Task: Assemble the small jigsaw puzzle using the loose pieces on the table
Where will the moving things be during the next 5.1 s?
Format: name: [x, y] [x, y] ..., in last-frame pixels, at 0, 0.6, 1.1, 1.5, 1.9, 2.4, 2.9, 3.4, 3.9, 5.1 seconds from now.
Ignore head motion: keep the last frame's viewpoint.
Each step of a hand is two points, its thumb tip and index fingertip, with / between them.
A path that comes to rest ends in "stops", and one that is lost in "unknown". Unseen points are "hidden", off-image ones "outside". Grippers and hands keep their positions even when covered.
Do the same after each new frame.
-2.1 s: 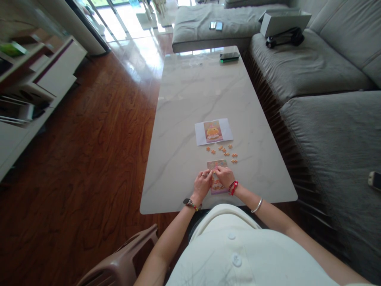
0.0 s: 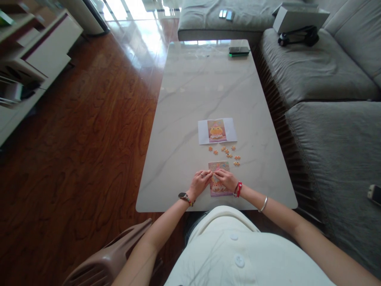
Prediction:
small orange jigsaw piece: [229, 156] [229, 156] [229, 156] [229, 156] [229, 156] [228, 155] [219, 170] [232, 160] hidden hidden
left hand: [210, 180]/[213, 175] [210, 180]/[214, 174] [210, 180]/[215, 174] [214, 178]/[216, 175] [216, 174]/[215, 173] [211, 173]/[212, 170] [213, 176]/[216, 173] [213, 168]/[215, 165] [215, 155]/[215, 151] [218, 149]/[218, 149]
right hand: [217, 179]/[213, 177] [216, 181]/[214, 179] [222, 177]/[216, 174] [242, 166]/[242, 161] [237, 164]/[237, 164] [229, 158]/[230, 156] [221, 176]/[220, 174] [233, 160]/[232, 160] [222, 153]/[221, 148] [221, 148]/[220, 148]

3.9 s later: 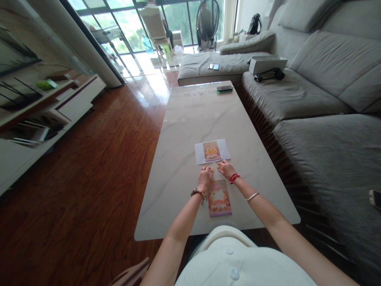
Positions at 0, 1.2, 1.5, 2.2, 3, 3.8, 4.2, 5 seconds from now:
small orange jigsaw piece: [211, 170] [212, 164] [207, 174] [208, 169] [211, 158] [213, 174] [212, 158] [216, 195]
small orange jigsaw piece: [219, 167] [215, 164] [217, 174] stops
small orange jigsaw piece: hidden hidden hidden [217, 163] [214, 156] [216, 174] [214, 157] [220, 194]
left hand: [212, 173]/[212, 169] [214, 167]/[214, 167] [208, 176]/[209, 176] [208, 173]/[211, 171] [211, 158]/[211, 158] [213, 175]/[214, 175] [212, 159]/[212, 159] [217, 198]/[217, 198]
right hand: [218, 170]/[217, 166] [215, 166]/[215, 165] [218, 174]/[216, 174] [218, 167]/[217, 166] [214, 158]/[214, 157] [217, 175]/[216, 174] [214, 159]/[214, 158] [221, 199]/[219, 196]

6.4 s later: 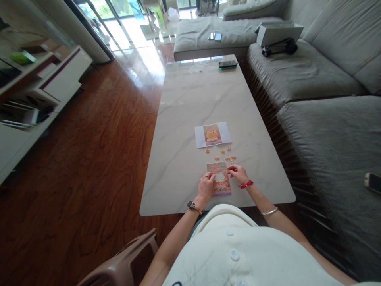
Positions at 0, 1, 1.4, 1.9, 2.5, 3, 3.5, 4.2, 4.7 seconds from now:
small orange jigsaw piece: [214, 173] [214, 168] [215, 138] [216, 138] [214, 143] [212, 147] [219, 176] [219, 171] [219, 171]
small orange jigsaw piece: [228, 169] [232, 161] hidden hidden hidden hidden hidden hidden hidden
small orange jigsaw piece: [229, 149] [229, 149] [229, 149] [229, 149] [229, 149] [228, 149] [221, 176] [221, 171] [222, 171]
left hand: [213, 182]/[217, 176] [212, 175]/[215, 170] [215, 141]/[216, 137] [213, 141]/[214, 138] unknown
right hand: [230, 171]/[228, 170] [233, 164]/[232, 163] [227, 133]/[226, 133] [227, 138]/[226, 138] [226, 140]/[225, 140] [229, 151]/[228, 150] [221, 179]/[221, 179] [223, 174]/[221, 174] [223, 174]/[222, 174]

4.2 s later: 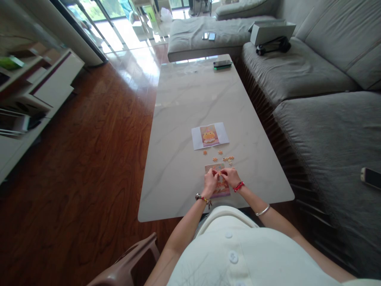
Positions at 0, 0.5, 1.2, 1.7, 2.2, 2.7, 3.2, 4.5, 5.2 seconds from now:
small orange jigsaw piece: [226, 160] [226, 160] [226, 160] [226, 160] [226, 160] [226, 160] [226, 160] [213, 176] [212, 177]
left hand: [218, 174]/[218, 174] [219, 176]/[216, 174] [217, 181]/[220, 174] [217, 182]/[221, 174] [217, 182]/[221, 175] [216, 184]/[221, 176] [214, 181]/[221, 176] [210, 183]/[212, 178] [211, 184]/[212, 179]
right hand: [221, 175]/[220, 175] [221, 175]/[220, 175] [222, 176]/[220, 176] [222, 175]/[221, 176] [223, 181]/[219, 175] [224, 182]/[219, 175] [225, 184]/[219, 177] [216, 180]/[217, 179] [213, 180]/[214, 179]

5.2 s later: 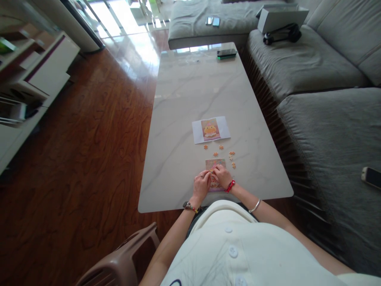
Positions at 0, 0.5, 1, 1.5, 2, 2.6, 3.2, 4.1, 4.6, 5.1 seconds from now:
small orange jigsaw piece: [232, 160] [232, 160] [232, 160] [232, 160] [232, 160] [232, 160] [232, 160] [218, 168] [240, 160] [238, 160]
small orange jigsaw piece: hidden hidden hidden hidden hidden hidden hidden hidden [233, 154] [225, 153]
left hand: [210, 179]/[212, 174] [210, 179]/[211, 174] [210, 180]/[212, 174] [209, 180]/[212, 174] [210, 181]/[213, 175] [209, 181]/[213, 174] [209, 181]/[213, 175] [209, 174]/[211, 170] [230, 159]/[232, 157] [224, 154]/[225, 155]
right hand: [213, 175]/[213, 174] [212, 174]/[213, 173] [212, 173]/[212, 174] [215, 174]/[213, 173] [216, 174]/[214, 176] [217, 173]/[215, 174] [221, 174]/[219, 171] [219, 173]/[218, 171] [240, 162]/[239, 164] [239, 162]/[237, 160]

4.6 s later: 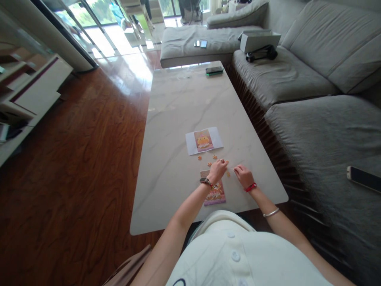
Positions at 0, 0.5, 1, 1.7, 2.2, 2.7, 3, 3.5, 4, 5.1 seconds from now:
small orange jigsaw piece: [227, 164] [219, 163] [205, 167] [213, 178] stops
left hand: [225, 168]/[227, 167] [218, 164]/[220, 165] [205, 170]/[207, 169] [211, 187]/[212, 182] [210, 183]/[211, 181] [209, 183]/[210, 182] [208, 184]/[210, 183] [211, 184]/[213, 180] [212, 181]/[212, 181] [210, 186]/[212, 184]
right hand: [234, 171]/[234, 173] [233, 170]/[231, 169] [221, 168]/[221, 167] [217, 183]/[215, 182] [214, 182]/[213, 182] [213, 183]/[211, 184] [213, 182]/[211, 184] [217, 182]/[214, 179] [213, 181]/[212, 176] [216, 185]/[210, 181]

